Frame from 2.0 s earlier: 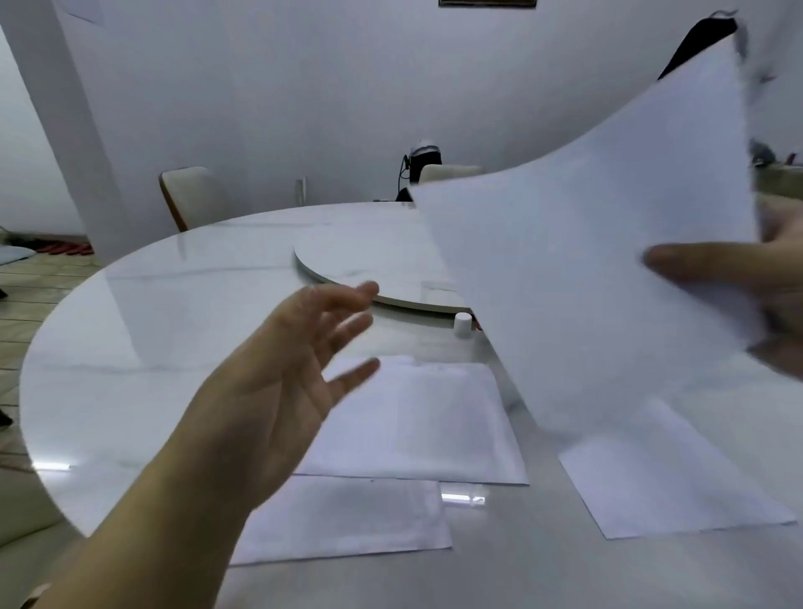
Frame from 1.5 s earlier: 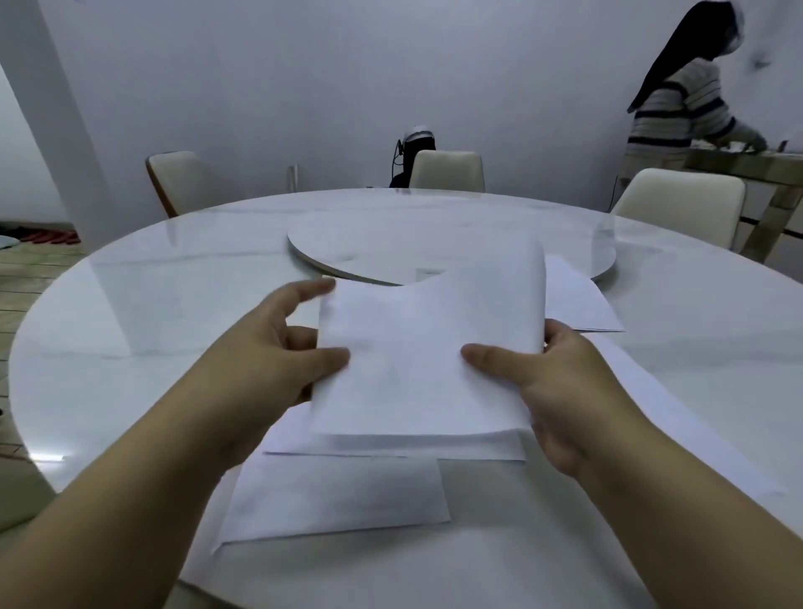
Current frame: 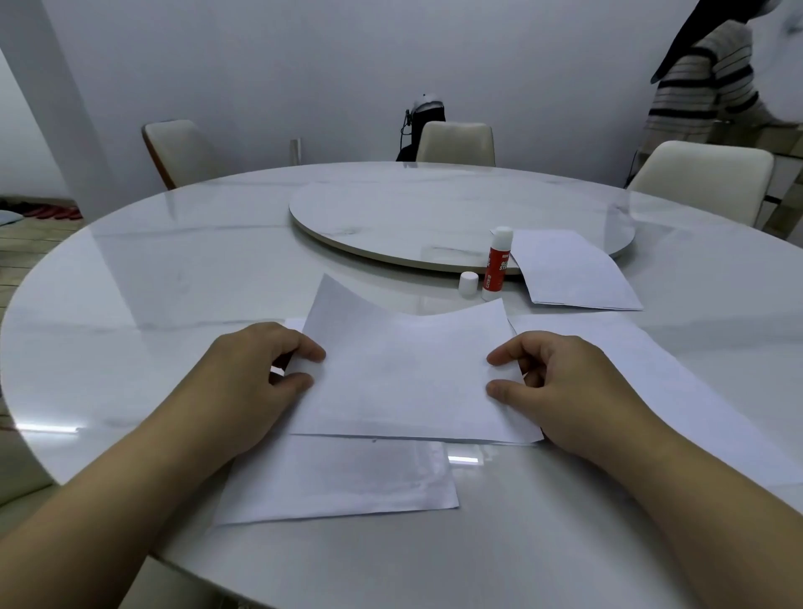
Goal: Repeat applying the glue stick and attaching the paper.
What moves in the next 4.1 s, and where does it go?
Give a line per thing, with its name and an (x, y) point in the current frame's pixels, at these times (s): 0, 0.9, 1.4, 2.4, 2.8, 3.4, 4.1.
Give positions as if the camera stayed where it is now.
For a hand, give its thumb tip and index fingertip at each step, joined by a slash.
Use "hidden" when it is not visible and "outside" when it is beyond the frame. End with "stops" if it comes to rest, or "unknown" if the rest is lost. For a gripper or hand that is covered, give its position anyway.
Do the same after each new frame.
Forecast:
white paper sheet: (412, 374) (415, 383) (418, 384) (669, 81) (566, 257) (561, 261) hidden
left hand: (312, 367)/(333, 352) (371, 364)/(345, 312) (302, 312)/(295, 295) (361, 355)/(363, 339) (364, 355)/(365, 331) (365, 354)/(365, 329) (387, 368)/(374, 319)
right hand: (486, 376)/(488, 357) (457, 358)/(466, 315) (463, 362)/(486, 289) (740, 130)/(746, 89) (604, 273)/(603, 267) (599, 294)/(602, 280) (479, 268)/(499, 266)

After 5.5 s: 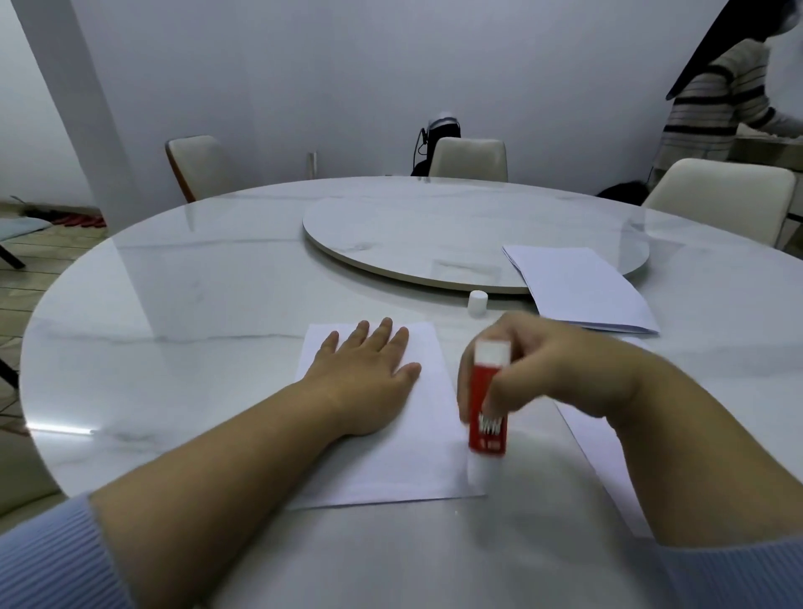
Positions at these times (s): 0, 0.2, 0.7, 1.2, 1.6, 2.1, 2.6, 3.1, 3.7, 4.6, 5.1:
white paper sheet: (376, 421) (367, 446) (379, 420) (375, 422) (368, 425) (386, 450) (392, 450) (383, 455) (393, 444) (431, 432) (431, 432)
red glue stick: (489, 408) (560, 230) (467, 316) (508, 398) (553, 257) (421, 327) (482, 427) (510, 276) (472, 335) (524, 282) (504, 280)
left hand: (414, 360)/(410, 321) (424, 398)/(438, 347) (444, 404)/(425, 341) (440, 404)/(424, 341) (405, 403)/(363, 340) (415, 391)/(388, 338) (416, 395)/(391, 339) (460, 429)/(437, 355) (453, 443)/(445, 360) (477, 443)/(490, 364) (482, 446)/(489, 365)
right hand: (493, 411)/(469, 417) (562, 237)/(551, 234) (455, 322)/(454, 325) (510, 397)/(498, 407) (559, 250)/(537, 254) (405, 336)/(398, 319) (487, 441)/(471, 440) (502, 274)/(491, 268) (462, 328)/(453, 340) (510, 295)/(522, 279) (499, 273)/(542, 240)

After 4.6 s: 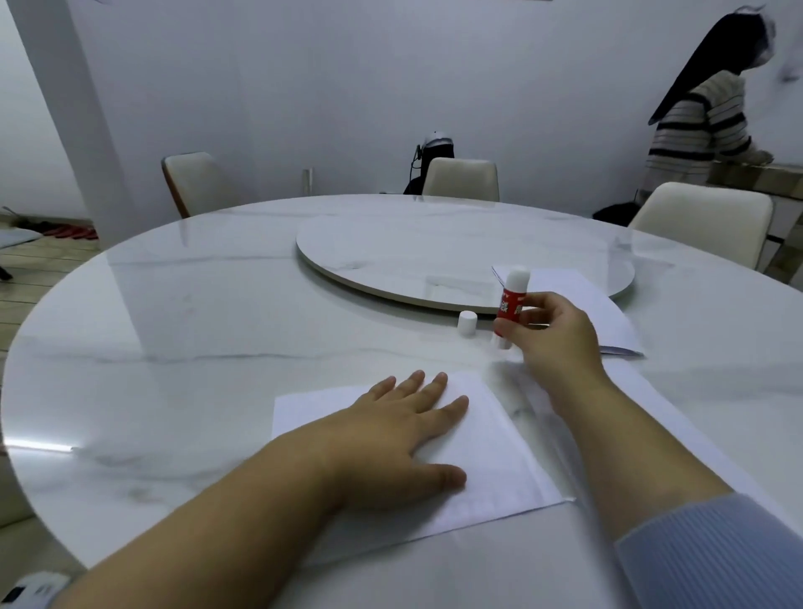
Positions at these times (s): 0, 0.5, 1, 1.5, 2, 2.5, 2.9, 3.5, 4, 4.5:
white paper sheet: (671, 427) (671, 427) (670, 478) (670, 269) (418, 364) (409, 426) (414, 431) (415, 435) (413, 444) (413, 443)
red glue stick: (511, 305) (492, 302) stops
left hand: (465, 467)/(478, 387) (469, 470)/(476, 387) (469, 448)/(488, 374) (486, 391)/(457, 263) (339, 360)/(343, 325) (329, 431)/(332, 422) (329, 438)/(332, 428) (329, 447)/(334, 434) (324, 427)/(325, 420) (375, 422)/(361, 360)
right hand: (498, 318)/(509, 302) (487, 295)/(529, 263) (622, 458)/(576, 364) (670, 310)/(656, 293) (515, 384)/(520, 272) (493, 458)/(485, 426) (497, 474)/(487, 437) (494, 487)/(483, 443) (500, 422)/(522, 388) (457, 416)/(466, 365)

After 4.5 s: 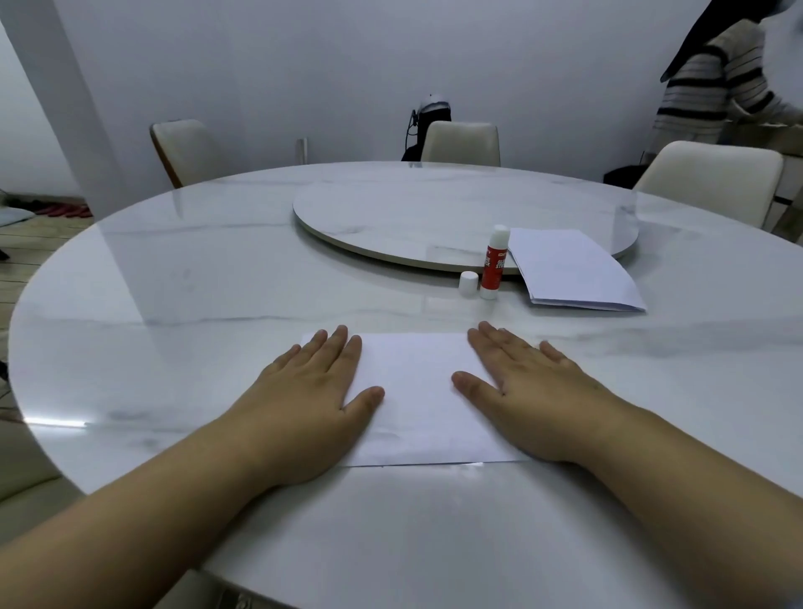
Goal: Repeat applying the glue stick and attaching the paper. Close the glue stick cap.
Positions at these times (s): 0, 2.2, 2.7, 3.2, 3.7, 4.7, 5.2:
stack of white paper: (572, 269) (465, 169) (440, 375) (441, 381) (442, 382) (441, 374) (441, 374)
red glue stick: (494, 261) (494, 261) (494, 261) (494, 261) (494, 261) (500, 217) (433, 260)
left hand: (379, 376)/(362, 319) (244, 221)/(323, 217) (336, 324)/(333, 283) (346, 336)/(341, 289) (349, 335)/(335, 295) (378, 243)/(384, 240) (427, 242)/(439, 229)
right hand: (459, 370)/(467, 323) (622, 182)/(619, 109) (534, 368)/(535, 349) (532, 390)/(540, 356) (530, 357)/(545, 338) (494, 223)/(479, 214) (455, 285)/(439, 289)

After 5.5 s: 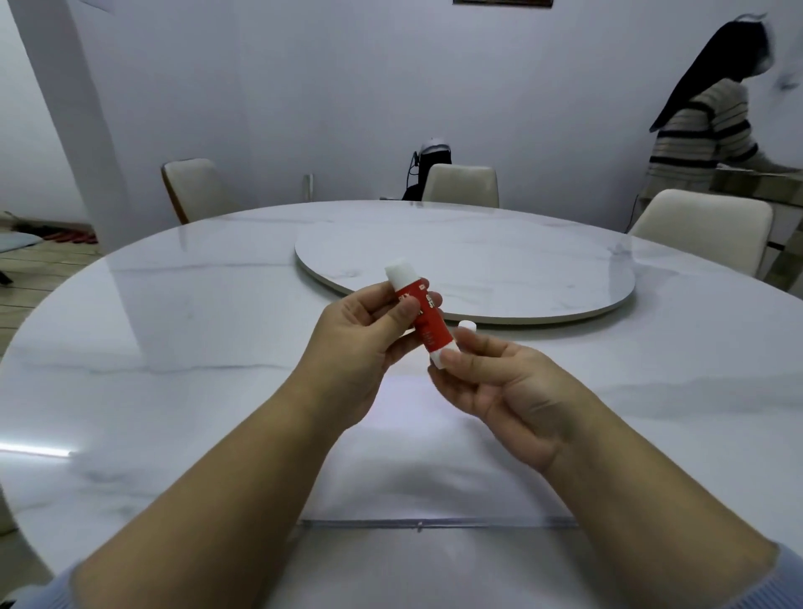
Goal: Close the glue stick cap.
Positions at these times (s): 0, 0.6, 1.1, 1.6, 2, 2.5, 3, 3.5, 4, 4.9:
red glue stick: (424, 315) (423, 319) (421, 321) (420, 323) (407, 317) (411, 340) (433, 351) (426, 339) (433, 348) (422, 339)
white glue stick cap: (467, 328) (467, 328) (467, 328) (467, 328) (467, 328) (456, 315) (443, 300) (432, 291) (440, 304) (429, 293)
left hand: (417, 300)/(427, 283) (416, 307)/(430, 286) (410, 305)/(426, 287) (412, 307)/(428, 289) (397, 295)/(419, 286) (405, 311)/(432, 323) (426, 327)/(466, 337) (423, 317)/(459, 326) (428, 325)/(465, 333) (420, 316)/(456, 324)
right hand: (442, 357)/(437, 337) (444, 349)/(435, 349) (453, 334)/(423, 367) (442, 325)/(421, 347) (450, 366)/(450, 313) (478, 341)/(463, 334) (430, 301)/(440, 290) (449, 275)/(437, 279) (429, 284)/(442, 288) (440, 288)/(433, 278)

